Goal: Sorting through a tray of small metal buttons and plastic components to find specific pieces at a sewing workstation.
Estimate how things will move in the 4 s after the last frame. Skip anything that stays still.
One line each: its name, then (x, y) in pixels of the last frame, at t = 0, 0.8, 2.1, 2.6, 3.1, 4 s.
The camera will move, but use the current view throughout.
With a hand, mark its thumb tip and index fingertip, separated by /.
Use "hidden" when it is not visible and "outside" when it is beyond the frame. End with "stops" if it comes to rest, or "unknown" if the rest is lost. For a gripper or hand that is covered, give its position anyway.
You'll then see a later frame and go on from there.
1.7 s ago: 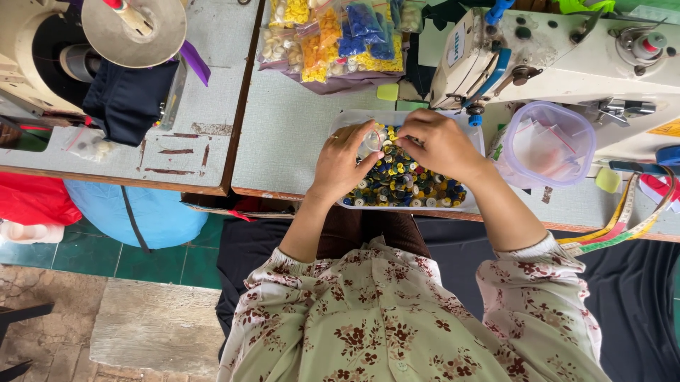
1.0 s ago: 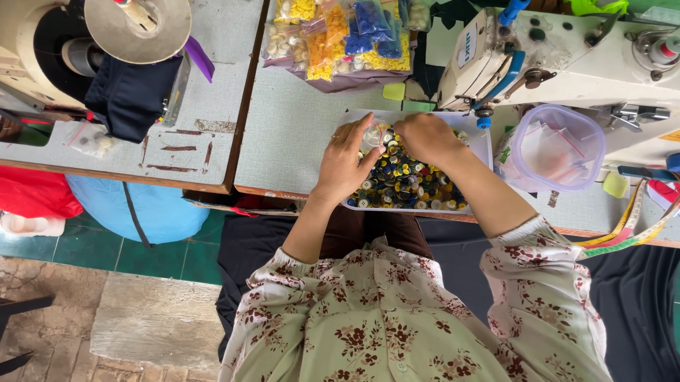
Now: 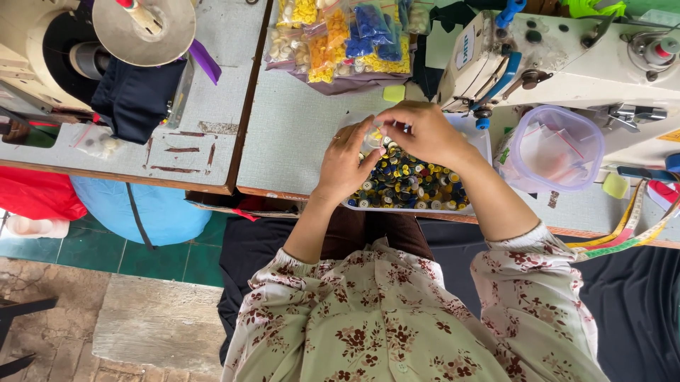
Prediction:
right hand: (384, 125)/(374, 122) (393, 145)/(396, 150) (375, 158)/(377, 155) (377, 158)/(375, 156) (390, 122)/(389, 119) (389, 154)/(388, 154)

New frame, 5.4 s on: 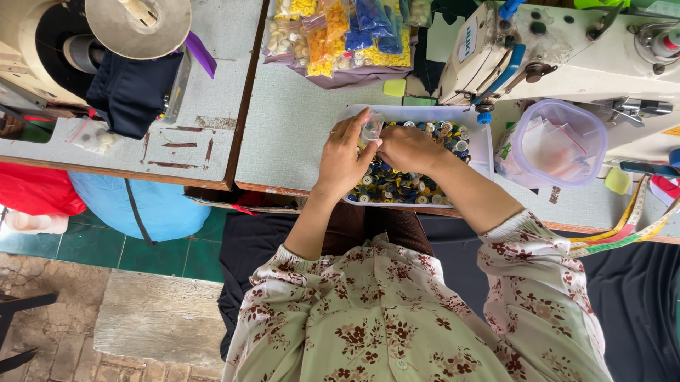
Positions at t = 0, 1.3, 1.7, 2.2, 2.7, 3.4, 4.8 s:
right hand: (379, 154)/(382, 151) (379, 150)/(381, 147) (388, 139)/(387, 136) (385, 122)/(379, 121) (409, 172)/(403, 162) (399, 128)/(394, 128) (409, 138)/(401, 134)

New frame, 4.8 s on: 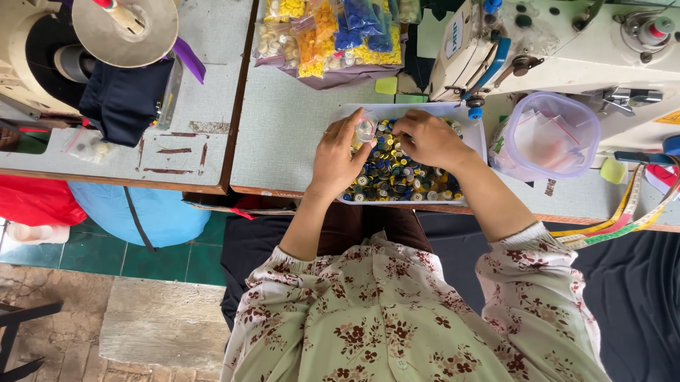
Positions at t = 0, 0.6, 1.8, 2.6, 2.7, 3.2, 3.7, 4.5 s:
right hand: (402, 136)/(393, 132) (391, 140)/(394, 137) (376, 125)/(368, 120) (392, 148)/(391, 145) (391, 143)/(388, 142) (399, 130)/(389, 134) (396, 152)/(393, 151) (386, 154)/(384, 151)

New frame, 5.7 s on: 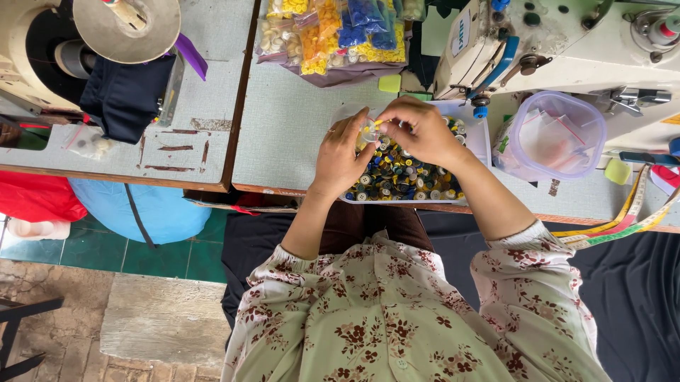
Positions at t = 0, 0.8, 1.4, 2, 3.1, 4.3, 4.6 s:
right hand: (382, 124)/(377, 121) (380, 156)/(376, 151) (380, 155)/(377, 152) (392, 142)/(392, 143) (393, 154)/(391, 156) (404, 155)/(401, 158) (394, 116)/(390, 116)

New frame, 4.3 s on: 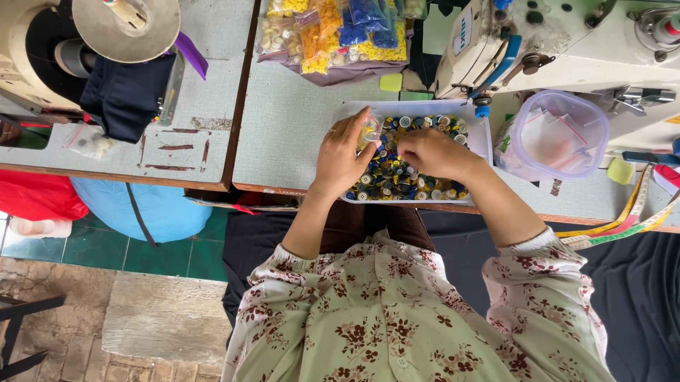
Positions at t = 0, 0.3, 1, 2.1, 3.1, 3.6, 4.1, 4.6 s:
right hand: (405, 154)/(402, 157) (395, 115)/(391, 115) (399, 160)/(398, 160) (385, 125)/(375, 124) (421, 154)/(417, 153) (416, 168)/(412, 166) (422, 153)/(416, 155) (429, 160)/(426, 162)

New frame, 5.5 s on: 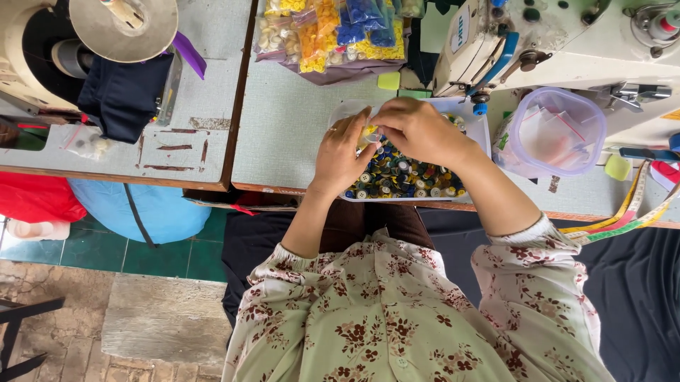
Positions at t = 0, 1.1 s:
right hand: (383, 125)/(372, 130) (395, 175)/(389, 168)

